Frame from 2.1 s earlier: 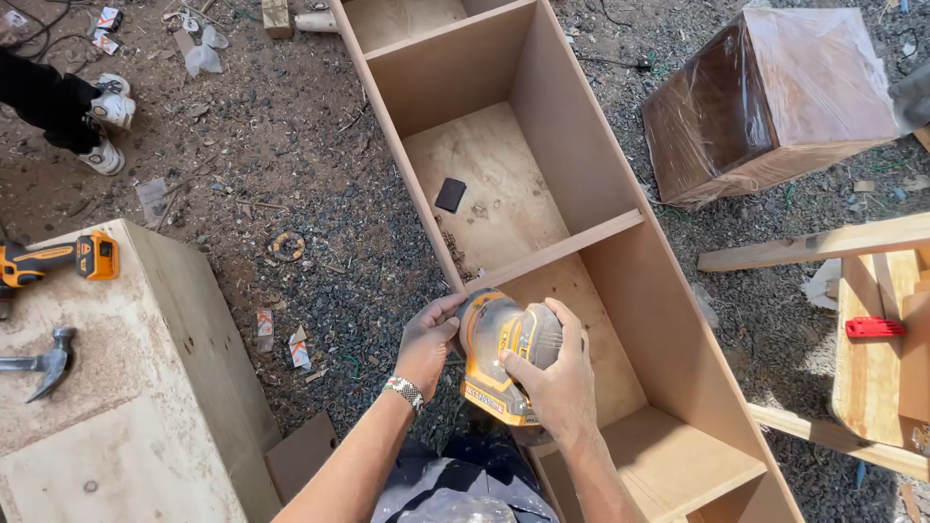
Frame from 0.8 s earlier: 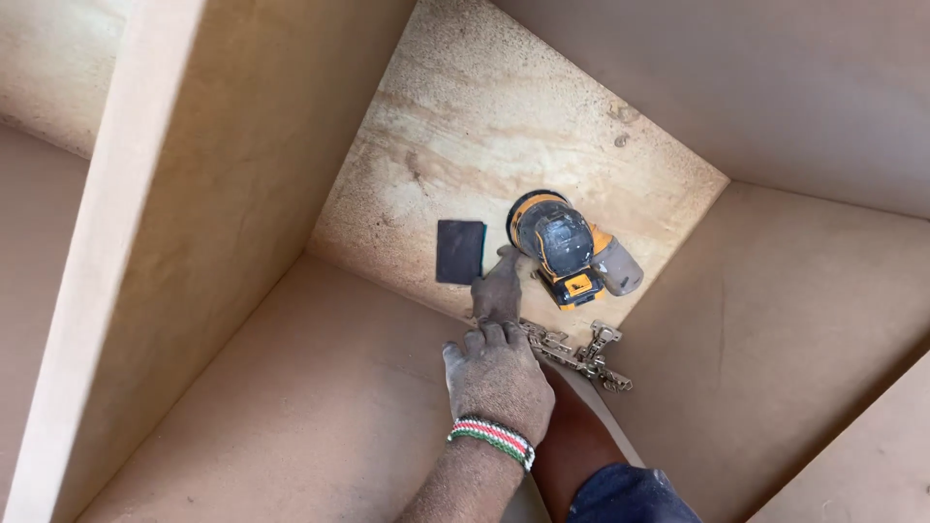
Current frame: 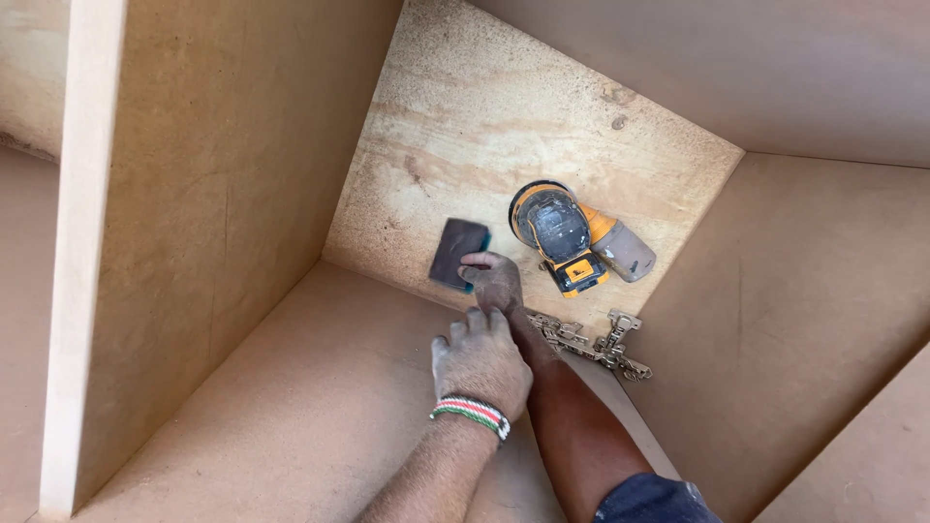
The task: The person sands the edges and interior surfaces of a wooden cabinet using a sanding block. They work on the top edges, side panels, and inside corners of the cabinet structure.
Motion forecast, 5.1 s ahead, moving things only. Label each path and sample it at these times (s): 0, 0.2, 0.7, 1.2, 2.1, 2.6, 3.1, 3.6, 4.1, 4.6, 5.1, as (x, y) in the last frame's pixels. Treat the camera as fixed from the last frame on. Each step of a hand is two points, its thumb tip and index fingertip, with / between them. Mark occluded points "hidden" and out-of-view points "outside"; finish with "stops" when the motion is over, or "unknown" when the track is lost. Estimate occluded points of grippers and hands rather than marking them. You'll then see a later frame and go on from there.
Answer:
folded sandpaper block with teal edge: (458, 253) (490, 259) outside outside outside outside outside outside outside outside outside
left hand: (511, 349)/(490, 313) (473, 282)/(434, 259) outside outside outside outside outside outside outside outside outside
right hand: (459, 271)/(461, 259) (487, 266)/(504, 242) outside outside outside outside outside outside outside outside outside

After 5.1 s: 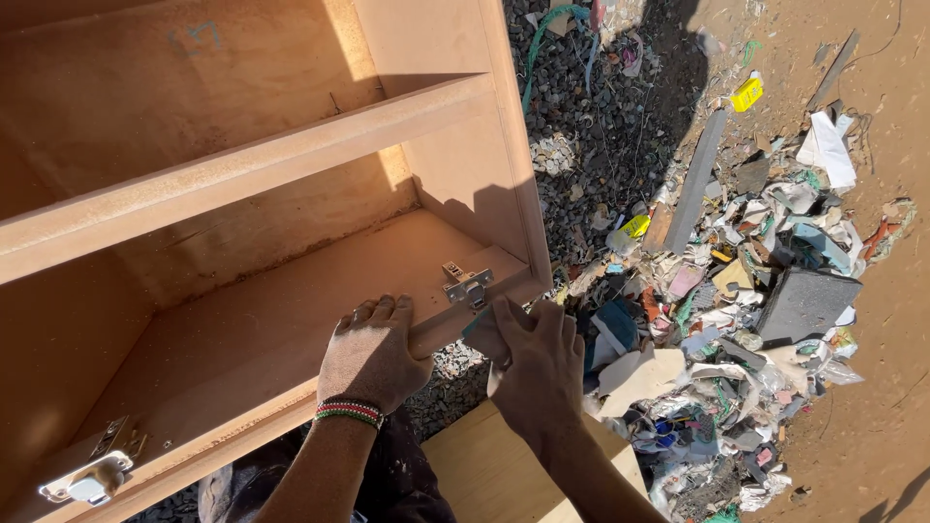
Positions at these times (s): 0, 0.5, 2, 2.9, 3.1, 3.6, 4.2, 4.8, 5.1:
folded sandpaper block with teal edge: (488, 333) (494, 337) (526, 312) (525, 321) (475, 359) (431, 392) (350, 411) (355, 417) (279, 468)
left hand: (429, 356)/(407, 299) (429, 354)/(405, 300) (426, 350)/(405, 296) (451, 331)/(421, 309) (425, 315)/(420, 319) (411, 316)/(413, 324) (234, 383)/(234, 399) (205, 423)/(239, 397) (196, 427)/(225, 398)
right hand: (499, 357)/(499, 305) (504, 342)/(490, 309) (534, 320)/(530, 277) (536, 339)/(531, 293) (490, 361)/(470, 324) (441, 402)/(425, 342) (379, 430)/(346, 372) (381, 429)/(361, 379) (307, 478)/(272, 422)

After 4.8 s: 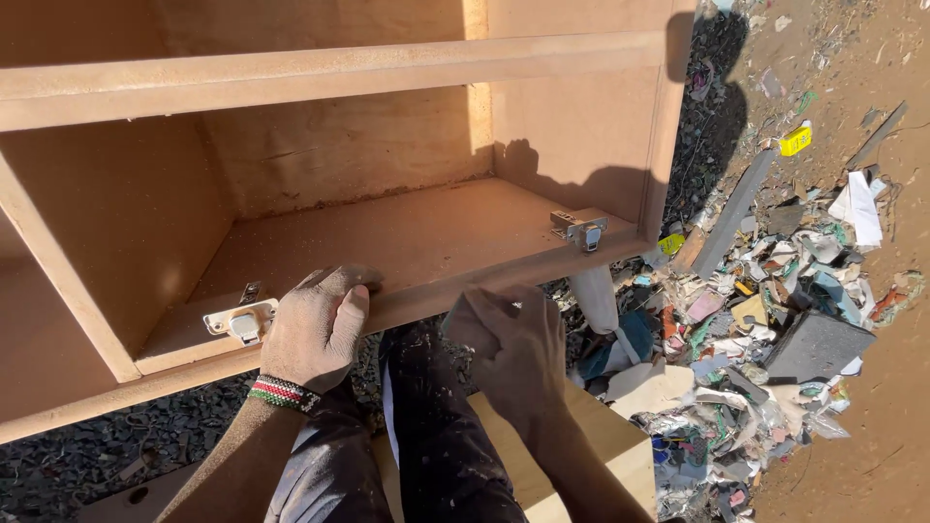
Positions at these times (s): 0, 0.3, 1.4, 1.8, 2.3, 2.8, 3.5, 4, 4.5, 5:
folded sandpaper block with teal edge: (468, 324) (394, 357) (533, 293) (611, 301) (593, 282) (633, 254) (603, 272) (418, 342) (411, 335) (385, 356)
left hand: (363, 286)/(379, 278) (356, 288)/(370, 274) (365, 296)/(377, 283) (511, 287)/(493, 242) (524, 262)/(499, 238) (518, 282)/(499, 241) (544, 260)/(512, 259) (388, 371)/(388, 335) (155, 423)/(122, 398) (53, 433)/(14, 437)
right hand: (490, 339)/(479, 290) (416, 372)/(395, 312) (548, 310)/(533, 263) (634, 318)/(621, 280) (595, 280)/(586, 249) (622, 276)/(621, 235) (614, 296)/(615, 239) (439, 355)/(415, 299) (453, 330)/(397, 303) (402, 310)/(372, 318)

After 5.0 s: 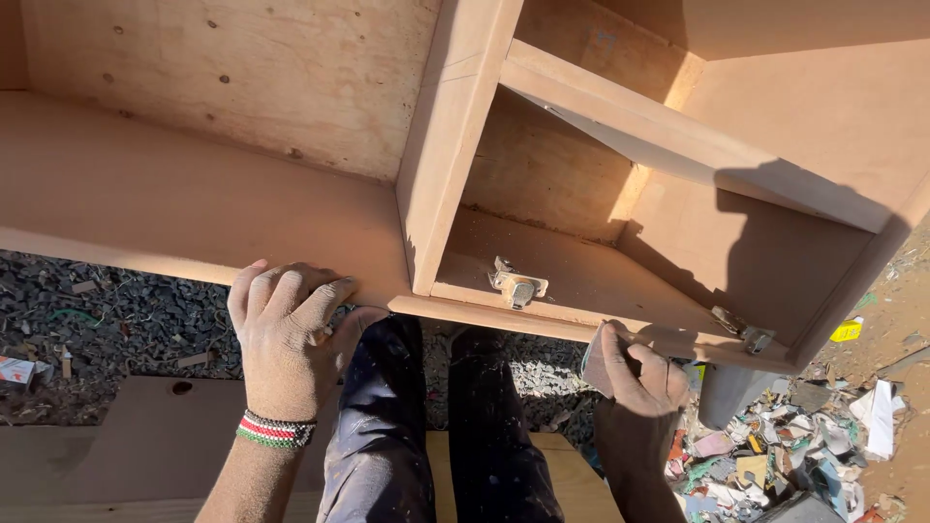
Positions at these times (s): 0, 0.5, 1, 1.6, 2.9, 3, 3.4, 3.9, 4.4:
folded sandpaper block with teal edge: (599, 363) (478, 342) (330, 298) (201, 295) (453, 218) (455, 221) (449, 193) outside hidden
left hand: (382, 302)/(353, 290) (198, 194)/(141, 271) (145, 145)/(104, 210) (150, 165)/(117, 221) (410, 179)/(443, 180) (407, 178)/(441, 175) (412, 188)/(445, 189) (436, 69)/(463, 83) outside/(487, 8)
right hand: (627, 333)/(608, 328) (496, 334)/(496, 300) (354, 330)/(349, 256) (246, 309)/(215, 258) (485, 159)/(476, 184) (473, 146)/(471, 165) (401, 100)/(463, 115) (544, 27)/outside outside

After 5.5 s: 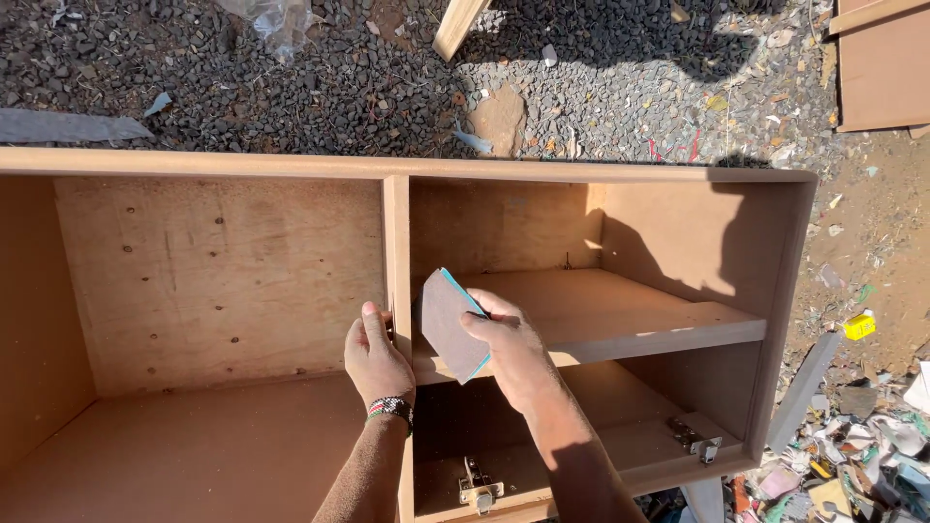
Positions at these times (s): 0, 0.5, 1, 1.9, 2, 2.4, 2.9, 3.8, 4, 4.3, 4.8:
folded sandpaper block with teal edge: (453, 323) (486, 305) (589, 174) (768, 168) (770, 165) (772, 173) (776, 162) (684, 191) (711, 150) (549, 190) (388, 165)
left hand: (368, 303)/(391, 320) (398, 305)/(393, 317) (408, 312)/(391, 287) (613, 125)/(569, 148) (628, 120)/(582, 136) (619, 113)/(579, 142) (610, 106)/(581, 140) (446, 174)/(411, 159) (462, 179)/(430, 166) (342, 176)/(332, 154) (212, 171)/(198, 150)
right hand: (453, 325)/(442, 293) (510, 315)/(507, 295) (572, 207)/(613, 111) (791, 150)/(771, 156) (790, 156)/(769, 167) (787, 166)/(793, 151) (798, 145)/(770, 158) (685, 189)/(696, 155) (723, 152)/(729, 137) (548, 185)/(554, 144) (373, 176)/(385, 102)

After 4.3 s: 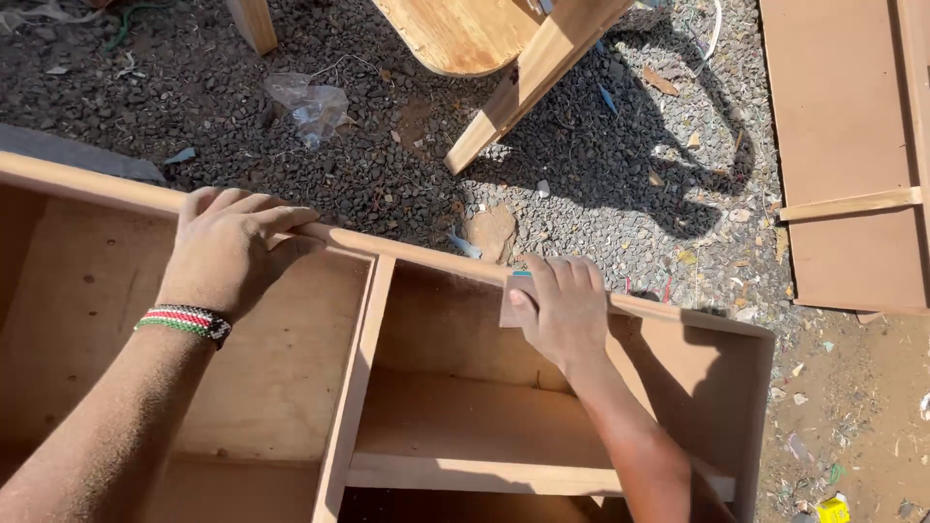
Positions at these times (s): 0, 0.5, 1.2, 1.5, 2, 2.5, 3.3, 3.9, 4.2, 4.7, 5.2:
folded sandpaper block with teal edge: (516, 298) (364, 242) (537, 279) (473, 264) (318, 210) (85, 187) (219, 197) (310, 204) outside outside outside
left hand: (317, 243)/(313, 222) (190, 213)/(185, 193) (312, 231)/(266, 224) (319, 236)/(285, 229) (253, 160)/(267, 140) outside outside outside outside outside outside
right hand: (515, 293)/(526, 257) (346, 249)/(375, 188) (510, 285)/(558, 236) (447, 281)/(487, 222) (289, 204)/(318, 204) (92, 208)/(61, 122) (284, 182)/(293, 213) (294, 191)/(326, 211) outside outside outside

